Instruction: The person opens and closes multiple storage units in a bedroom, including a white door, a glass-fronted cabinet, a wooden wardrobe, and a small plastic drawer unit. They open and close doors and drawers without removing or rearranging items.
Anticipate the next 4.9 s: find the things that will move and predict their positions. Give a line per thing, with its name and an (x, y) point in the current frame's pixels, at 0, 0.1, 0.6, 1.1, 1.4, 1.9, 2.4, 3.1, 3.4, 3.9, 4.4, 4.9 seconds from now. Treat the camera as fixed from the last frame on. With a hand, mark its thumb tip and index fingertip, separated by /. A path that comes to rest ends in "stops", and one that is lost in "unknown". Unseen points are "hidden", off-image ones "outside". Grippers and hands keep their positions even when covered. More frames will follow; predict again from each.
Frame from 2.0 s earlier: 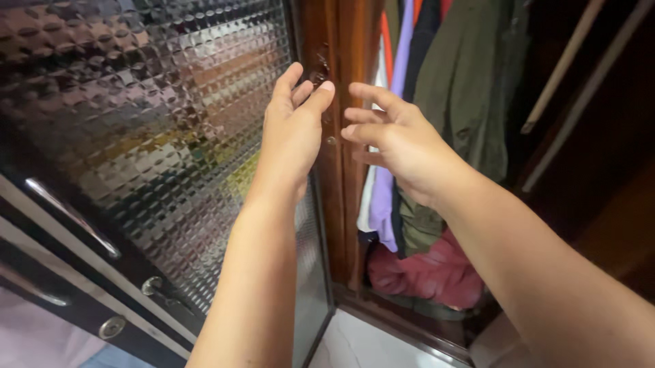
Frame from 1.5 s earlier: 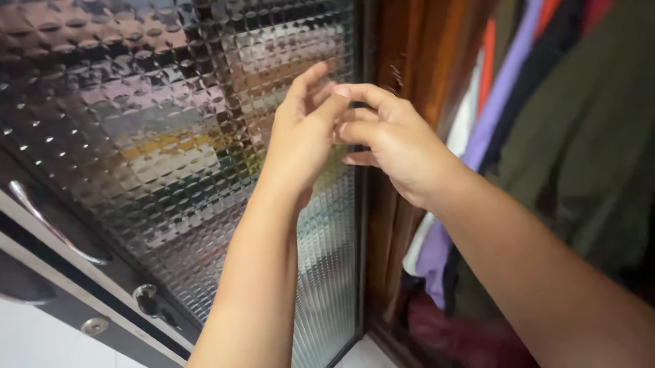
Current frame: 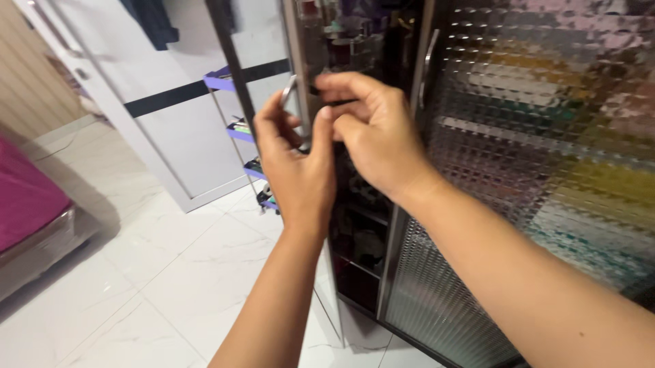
black-backed mirrored cabinet door: (278, 72) (258, 139) (142, 150) (99, 124) (97, 110) (116, 83) (116, 87) (110, 74) stops
black-framed textured glass door: (522, 174) (522, 174) (522, 174) (522, 174) (522, 174) (522, 174) (522, 174) (522, 174) (522, 174) (443, 134) (387, 221) outside
left hand: (324, 112)/(286, 91) (272, 123)/(237, 103) (38, 152)/(9, 131) outside outside (86, 74)/(16, 55) (97, 74)/(18, 54) (191, 62)/(135, 22) (204, 51)/(146, 18) (279, 48)/(267, 12) (332, 109)/(374, 100) (434, 190)/(490, 169)
right hand: (335, 119)/(316, 82) (298, 139)/(274, 97) (185, 181)/(160, 130) (124, 126)/(102, 83) (103, 85)/(83, 46) (138, 67)/(132, 29) (148, 75)/(145, 39) (259, 61)/(270, 32) (370, 79)/(382, 49) (370, 84)/(406, 47) (359, 126)/(384, 116) outside

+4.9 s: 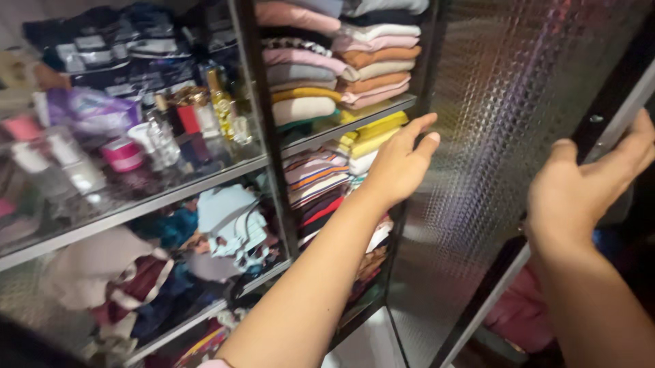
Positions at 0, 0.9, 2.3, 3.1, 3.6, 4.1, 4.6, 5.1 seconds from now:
black-framed textured glass door: (496, 164) (555, 153) (524, 149) (490, 169) (490, 169) (490, 169) (490, 169) hidden
left hand: (435, 140)/(432, 117) (562, 120)/(544, 88) (499, 116)/(476, 89) (368, 143)/(338, 117) (284, 208)/(247, 163) unknown
right hand: (560, 155)/(622, 119) (611, 144)/outside (519, 136)/(577, 105) (388, 162)/(410, 115) (331, 242)/(354, 165) outside unknown

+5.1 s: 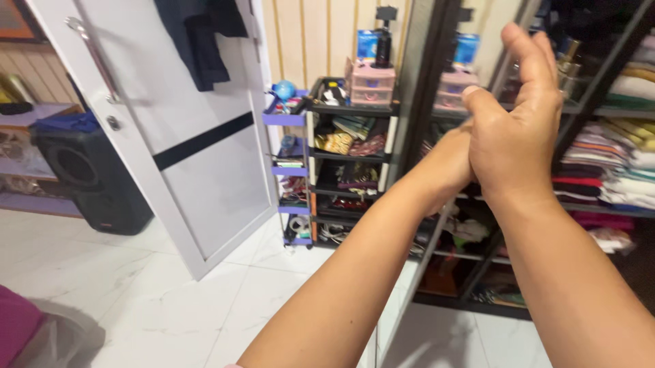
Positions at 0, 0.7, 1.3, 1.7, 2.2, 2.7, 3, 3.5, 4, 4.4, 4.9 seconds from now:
black-backed mirrored cabinet door: (450, 128) (281, 204) hidden hidden hidden hidden hidden hidden hidden hidden hidden
left hand: (504, 128)/(516, 125) (269, 76)/(296, 83) (153, 60)/(163, 60) (191, 58)/(196, 59) (259, 52)/(263, 53) (318, 54)/(321, 55) (341, 61)/(346, 64) (351, 74)/(353, 72) (355, 75)/(354, 69) (357, 72)/(356, 70) (359, 59)/(357, 57)
right hand: (473, 93)/(503, 32) (282, 64)/(310, 26) (162, 58)/(160, 59) (198, 64)/(196, 64) (264, 58)/(263, 58) (321, 64)/(323, 61) (356, 77)/(362, 74) (359, 85)/(362, 86) (361, 85)/(365, 87) (365, 91)/(365, 90) (366, 90)/(370, 85)

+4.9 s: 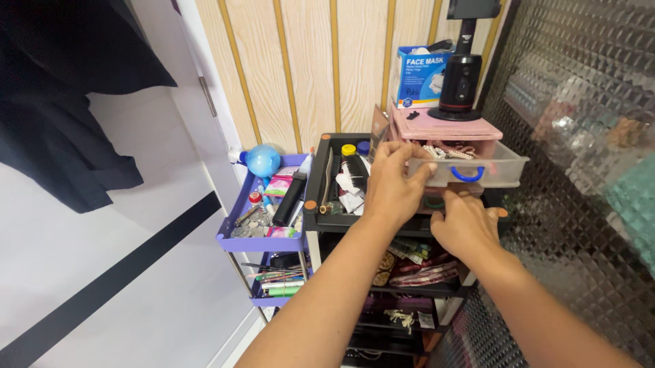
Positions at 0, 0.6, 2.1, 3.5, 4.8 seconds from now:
clear drawer with blue handle: (466, 167) (466, 167) (466, 149) (465, 156) (458, 177)
clear drawer with pink handle: (455, 194) (452, 193) (476, 201) (476, 201) (457, 227)
clear drawer with green handle: (421, 213) (421, 213) hidden (459, 247) (465, 273)
left hand: (433, 167)/(425, 157) (434, 168)/(427, 157) (433, 147)/(426, 138) (430, 156)/(423, 147) (429, 223)/(396, 172)
right hand: (440, 216)/(445, 196) (440, 212)/(449, 191) (429, 223)/(434, 207) (456, 266)/(464, 260) (490, 250)/(517, 213)

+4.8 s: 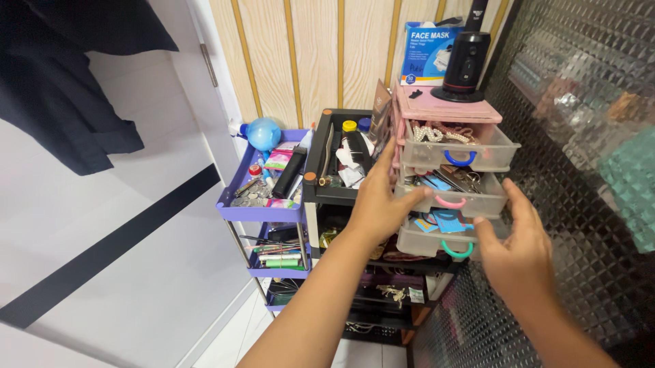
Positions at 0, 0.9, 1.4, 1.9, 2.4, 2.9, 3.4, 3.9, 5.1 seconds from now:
clear drawer with pink handle: (450, 194) (456, 190) (464, 200) (455, 225) hidden hidden hidden hidden hidden
left hand: (424, 189)/(394, 139) (416, 154)/(408, 127) (421, 178)/(397, 144) (282, 218)/(258, 183) outside unknown
right hand: (481, 217)/(509, 182) (493, 199)/(495, 185) (491, 204)/(503, 174) (338, 204)/(332, 182) outside unknown

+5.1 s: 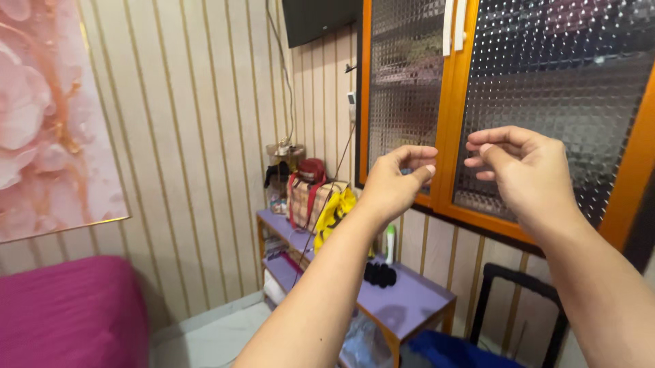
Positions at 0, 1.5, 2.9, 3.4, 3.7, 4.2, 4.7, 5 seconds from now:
orange-framed glass door: (553, 112) (485, 64) (430, 109) (528, 117) (545, 113) (501, 118) (501, 118) hidden
left hand: (431, 171)/(435, 156) (417, 72)/(423, 58) (410, 168)/(426, 108) (438, 200)/(470, 157) (430, 188)/(454, 152) (409, 163)/(421, 138) (387, 140)/(390, 123) (379, 140)/(382, 123)
right hand: (485, 149)/(472, 141) (426, 51)/(435, 46) (421, 98)/(421, 66) (523, 182)/(562, 122) (516, 189)/(590, 138) (461, 155)/(502, 119) (400, 127)/(418, 102) (412, 121)/(430, 101)

